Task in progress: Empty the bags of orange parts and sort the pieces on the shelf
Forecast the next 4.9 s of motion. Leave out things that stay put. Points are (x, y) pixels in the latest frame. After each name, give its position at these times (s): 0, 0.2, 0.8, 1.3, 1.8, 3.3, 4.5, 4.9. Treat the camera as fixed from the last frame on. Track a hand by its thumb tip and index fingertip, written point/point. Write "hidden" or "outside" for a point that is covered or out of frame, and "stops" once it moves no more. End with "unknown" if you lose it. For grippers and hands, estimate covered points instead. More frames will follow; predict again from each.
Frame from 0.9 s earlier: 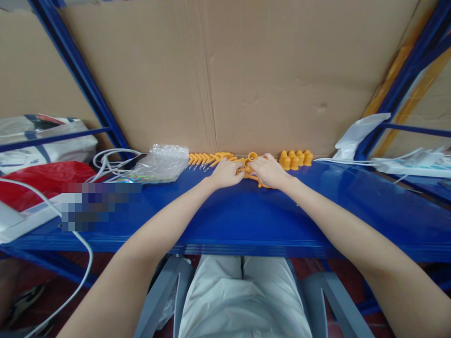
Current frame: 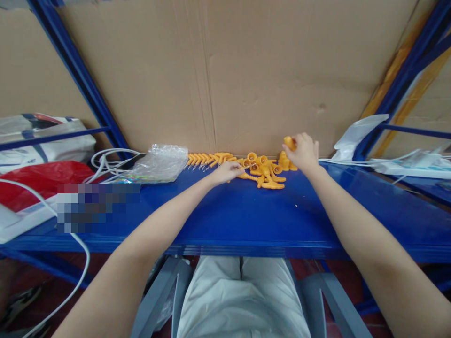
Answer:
orange plastic cone-shaped sleeve: (290, 143) (313, 145) (306, 169) hidden hidden hidden hidden hidden
orange handle with metal corkscrew: (235, 171) (235, 172) (235, 167) (227, 148) (224, 149) hidden hidden hidden
orange plastic cone-shaped sleeve: (252, 158) (252, 158) (252, 158) (252, 158) (252, 158) (252, 158) (241, 132) (257, 154)
left hand: (245, 171)/(242, 175) (244, 172)/(243, 175) (240, 167)/(236, 172) (225, 151)/(229, 150) (227, 156)/(228, 151) (238, 163)/(244, 162) (243, 139)/(243, 133) (242, 158)/(255, 147)
right hand: (284, 144)/(287, 142) (304, 146)/(307, 151) (302, 165)/(304, 167) (306, 167)/(303, 167) unknown

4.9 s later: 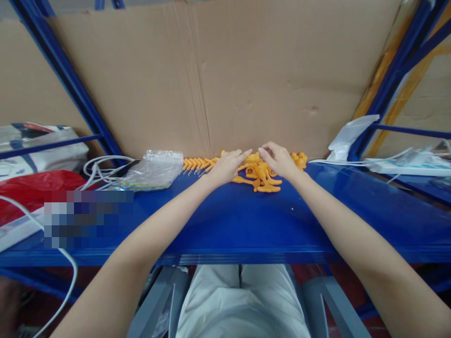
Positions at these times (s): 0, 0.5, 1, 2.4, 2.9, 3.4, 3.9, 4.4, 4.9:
orange plastic cone-shaped sleeve: (252, 158) (250, 161) (249, 163) (247, 166) (246, 168) (244, 169) (246, 167) stops
orange handle with metal corkscrew: (233, 153) (238, 165) (237, 166) (236, 168) (231, 175) (226, 175) (227, 174) (231, 175) (236, 171)
left hand: (238, 162)/(250, 151) (232, 165)/(240, 162) (237, 167)/(237, 171) (243, 169)/(239, 175) (244, 170)/(242, 176) (240, 170)/(238, 171) (242, 168)/(239, 171) (243, 171)/(241, 175) (242, 170)/(242, 175)
right hand: (258, 149)/(258, 154) (247, 164)/(246, 161) (248, 166)/(245, 162) (247, 168)/(245, 164) (247, 168)/(243, 165) (246, 167)/(241, 166) (251, 165)/(242, 166) (253, 166)/(245, 166) (257, 164)/(246, 163)

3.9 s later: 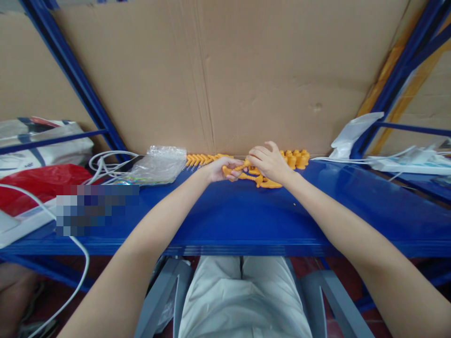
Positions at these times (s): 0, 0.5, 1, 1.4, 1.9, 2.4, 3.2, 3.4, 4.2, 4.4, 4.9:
orange plastic cone-shaped sleeve: (249, 163) (250, 164) (250, 162) (251, 160) (253, 159) (317, 136) (311, 164) stops
orange handle with metal corkscrew: (230, 170) (234, 171) (239, 167) (234, 170) (234, 170) (227, 166) (227, 166) (226, 160) (228, 156) (227, 155) hidden
left hand: (244, 164)/(242, 167) (246, 168)/(244, 171) (245, 166)/(245, 171) (247, 164)/(248, 169) (249, 163)/(251, 167) (238, 157)/(238, 160) (238, 160)/(238, 163) (228, 155)/(230, 155) (225, 158)/(230, 158) (227, 161)/(234, 160) (230, 162)/(234, 164)
right hand: (254, 161)/(245, 162) (255, 162)/(247, 162) (260, 160)/(248, 159) (262, 156)/(249, 155) (266, 153)/(253, 151) (310, 139)/(314, 133) (308, 167)/(311, 169) (309, 166)/(308, 167) (307, 167)/(308, 167) stops

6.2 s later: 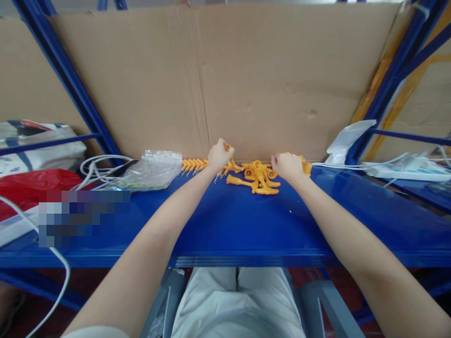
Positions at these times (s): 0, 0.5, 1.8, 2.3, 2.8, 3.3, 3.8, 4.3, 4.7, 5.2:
orange plastic cone-shaped sleeve: (228, 147) hidden (243, 170) (244, 170) (246, 170) (246, 171) (247, 170) (277, 153) (290, 175) (286, 175)
orange handle with metal corkscrew: (227, 161) hidden (233, 171) (235, 173) (233, 177) (230, 183) (230, 184) (228, 179) stops
left hand: (229, 148)/(226, 146) (250, 158)/(258, 149) (234, 174)/(233, 178) (237, 173)/(237, 176) (247, 172)/(244, 179) (244, 173)/(244, 175) (245, 173)/(241, 179) (243, 175)/(236, 180) stops
right hand: (274, 157)/(276, 163) (246, 161)/(246, 150) (246, 175)/(242, 170) (247, 170)/(240, 171) (248, 168)/(242, 171) (249, 167)/(242, 169) (251, 168)/(244, 170) (274, 154)/(277, 151) (285, 170)/(290, 168) (286, 167)/(288, 167)

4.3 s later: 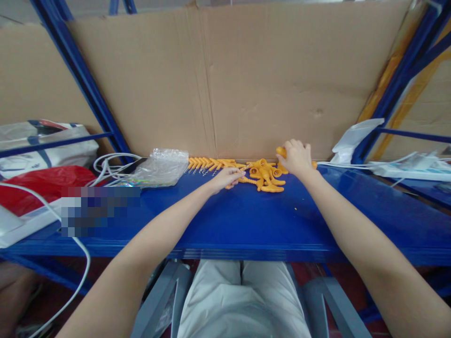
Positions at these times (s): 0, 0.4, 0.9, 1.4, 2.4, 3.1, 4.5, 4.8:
orange plastic cone-shaped sleeve: (282, 151) (294, 174) (290, 173) (288, 172) stops
orange handle with metal corkscrew: (233, 177) (233, 177) (234, 177) (234, 177) (232, 151) (233, 160) hidden hidden
left hand: (248, 173)/(241, 178) (246, 174)/(243, 179) (247, 175)/(242, 180) (246, 175)/(243, 180) (230, 156)/(236, 158) (234, 169)/(239, 168) (242, 172)/(245, 171) (239, 170)/(242, 169)
right hand: (279, 153)/(281, 149) (290, 168)/(294, 166) (290, 165)/(292, 166) (294, 165)/(289, 166) (295, 170)/(291, 174) (295, 170)/(291, 172) (290, 163)/(289, 164) (258, 157)/(258, 165)

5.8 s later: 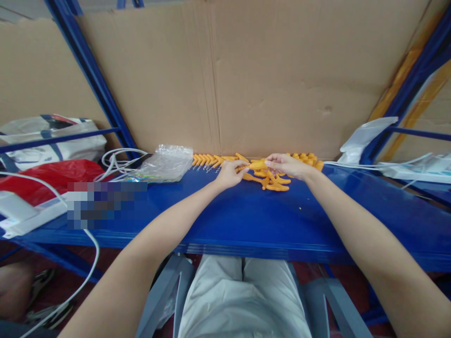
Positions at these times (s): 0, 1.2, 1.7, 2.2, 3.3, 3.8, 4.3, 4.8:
orange plastic cone-shaped sleeve: (259, 165) (264, 169) (266, 164) (312, 173) (300, 171) stops
orange handle with metal corkscrew: (243, 168) (245, 170) (241, 168) (239, 169) (234, 158) (244, 146) (243, 151) (242, 156)
left hand: (248, 168)/(250, 168) (249, 171)/(247, 174) (247, 169)/(246, 173) (244, 170)/(246, 172) (233, 157)/(237, 155) (241, 153)/(246, 157) unknown
right hand: (261, 162)/(262, 166) (257, 173)/(255, 166) (266, 166)/(264, 163) (306, 165)/(308, 161) (299, 163)/(305, 162) stops

